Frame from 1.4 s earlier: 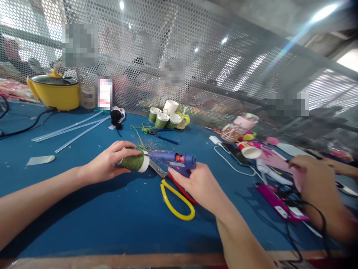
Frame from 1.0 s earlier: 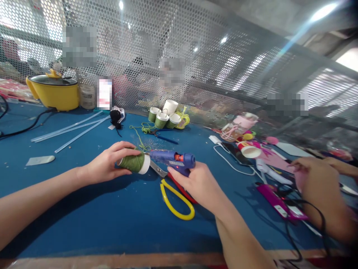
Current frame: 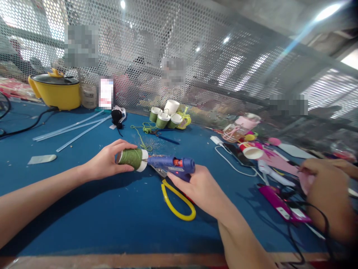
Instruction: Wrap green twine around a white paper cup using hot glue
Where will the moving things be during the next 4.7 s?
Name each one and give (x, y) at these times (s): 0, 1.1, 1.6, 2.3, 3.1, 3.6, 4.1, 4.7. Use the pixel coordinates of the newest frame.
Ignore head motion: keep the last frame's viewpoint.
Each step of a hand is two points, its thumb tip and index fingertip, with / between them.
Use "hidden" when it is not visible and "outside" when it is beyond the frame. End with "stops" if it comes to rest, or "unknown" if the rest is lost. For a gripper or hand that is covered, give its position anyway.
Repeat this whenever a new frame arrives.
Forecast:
white paper cup wrapped in green twine: (133, 158) (137, 163) (135, 161) (138, 165) (140, 169) (139, 170) (141, 172) (142, 173)
blue hot glue gun: (173, 164) (175, 158) (183, 146) hidden hidden hidden hidden hidden
left hand: (133, 165)/(137, 149) (132, 168)/(142, 155) (134, 169)/(139, 151) (135, 174)/(142, 148) (139, 178)/(142, 157) (140, 179)/(142, 159) (140, 182)/(144, 159) (140, 184)/(145, 160)
right hand: (170, 172)/(171, 177) (171, 166)/(174, 172) (176, 152)/(179, 159) (154, 155)/(155, 155) (153, 151)/(152, 149) (156, 150)/(156, 148) (153, 152)/(151, 151) (152, 152)/(151, 151)

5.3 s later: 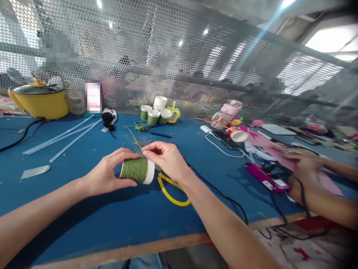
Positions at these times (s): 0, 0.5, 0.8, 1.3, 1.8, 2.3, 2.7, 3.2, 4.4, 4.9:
white paper cup wrapped in green twine: (138, 170) (138, 170) (138, 170) (138, 170) (133, 159) (131, 157) (132, 159) (137, 174) (133, 162) (130, 160)
blue hot glue gun: hidden (173, 147) (173, 147) (173, 147) (173, 147) (173, 147) (173, 147) hidden (173, 137) (167, 153)
left hand: (137, 181)/(140, 158) (136, 181)/(140, 159) (136, 181)/(141, 159) (137, 182)/(140, 157) (134, 168)/(132, 148) (133, 163)/(132, 147) (134, 163)/(133, 149) (135, 182)/(141, 153) (132, 170)/(134, 152) (131, 167)/(130, 151)
right hand: (143, 152)/(141, 151) (143, 153)/(141, 153) (143, 153)/(141, 152) (144, 152)/(143, 150) (142, 148)/(148, 158) (147, 144)/(147, 151) (149, 152)/(141, 145) (144, 147)/(138, 149) (171, 148)/(173, 151) (163, 163)/(165, 168)

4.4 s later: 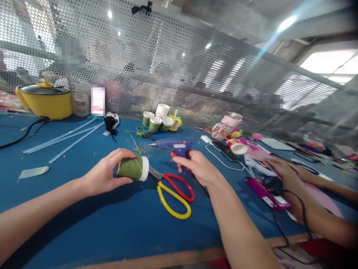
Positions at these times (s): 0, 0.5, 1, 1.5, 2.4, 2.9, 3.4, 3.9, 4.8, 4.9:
blue hot glue gun: (175, 146) (169, 162) (168, 167) (168, 167) (170, 165) (170, 157) (171, 156) (168, 155) (168, 165) (168, 165)
right hand: (172, 157)/(173, 159) (164, 172)/(165, 177) (163, 176)/(166, 181) (164, 175)/(166, 180) (165, 175)/(169, 180) (165, 167)/(167, 175) (164, 168)/(166, 176) (164, 168)/(166, 173) (165, 178)/(166, 181) (166, 179)/(166, 181)

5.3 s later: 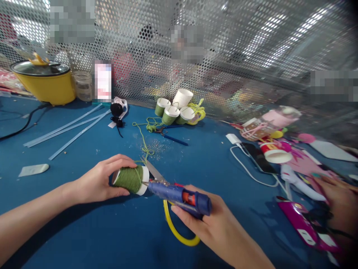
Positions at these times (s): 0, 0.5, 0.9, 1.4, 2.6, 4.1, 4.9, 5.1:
white paper cup wrapped in green twine: (132, 179) (133, 184) (134, 185) (135, 186) (131, 178) (131, 180) (135, 185) (135, 185)
blue hot glue gun: (180, 197) (182, 189) (181, 187) (180, 186) (180, 196) (181, 198) (183, 188) (181, 186)
left hand: (129, 188)/(137, 167) (128, 191)/(139, 172) (128, 193)/(141, 175) (128, 193)/(142, 178) (129, 188)/(136, 166) (131, 188)/(135, 167) (129, 193)/(141, 177) (129, 194)/(141, 179)
right hand: (175, 203)/(176, 204) (176, 198)/(178, 201) (175, 195)/(176, 197) (175, 195)/(175, 197) (174, 203)/(175, 203) (175, 205)/(178, 209) (176, 196)/(179, 201) (175, 194)/(176, 198)

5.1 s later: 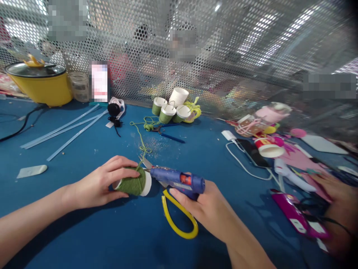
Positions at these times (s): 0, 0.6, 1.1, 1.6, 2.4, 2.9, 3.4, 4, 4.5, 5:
white paper cup wrapped in green twine: (134, 182) (130, 169) (135, 180) (139, 190) (140, 193) (138, 192) (140, 197) stops
blue hot glue gun: (178, 181) (187, 149) (188, 157) (189, 167) stops
green twine strand: (141, 138) (141, 138) (141, 138) (141, 143) (142, 145) (142, 147) stops
left hand: (129, 190)/(140, 176) (129, 179)/(131, 158) (130, 188)/(138, 170) (131, 197)/(144, 182) (130, 198)/(147, 188) (136, 203)/(140, 175) (135, 208)/(143, 183) (134, 210)/(144, 185) (135, 209)/(144, 183) (136, 212)/(144, 183)
right hand: (172, 189)/(174, 193) (183, 152)/(184, 162) (169, 151)/(169, 162) (140, 170)/(141, 169) (142, 175)/(144, 175) (157, 160)/(159, 157) (153, 163)/(154, 160) (148, 168)/(149, 166) (147, 170)/(147, 168) (147, 171)/(148, 168)

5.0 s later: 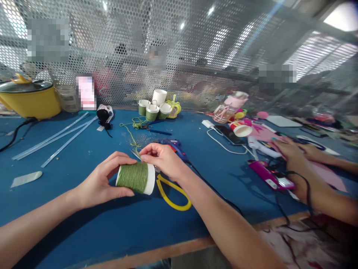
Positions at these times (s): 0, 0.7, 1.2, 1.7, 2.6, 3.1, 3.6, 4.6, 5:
white paper cup wrapped in green twine: (136, 177) (132, 164) (131, 166) (134, 175) (131, 174) (131, 171) (127, 167) stops
blue hot glue gun: (173, 146) (173, 146) (173, 146) (173, 146) (173, 146) (170, 138) (163, 156) (164, 164) (164, 167)
left hand: (134, 190)/(137, 165) (129, 174)/(129, 153) (131, 174)/(130, 154) (133, 182)/(135, 163) (131, 181)/(136, 161) (130, 179)/(134, 159) (126, 174)/(130, 156) stops
right hand: (139, 158)/(140, 156) (139, 153)/(145, 160) (146, 148)/(141, 147) (149, 153)/(146, 155) (178, 133)/(179, 139) (176, 148)/(176, 143) (162, 166)/(160, 168) (163, 172)/(164, 174) (163, 174)/(166, 176)

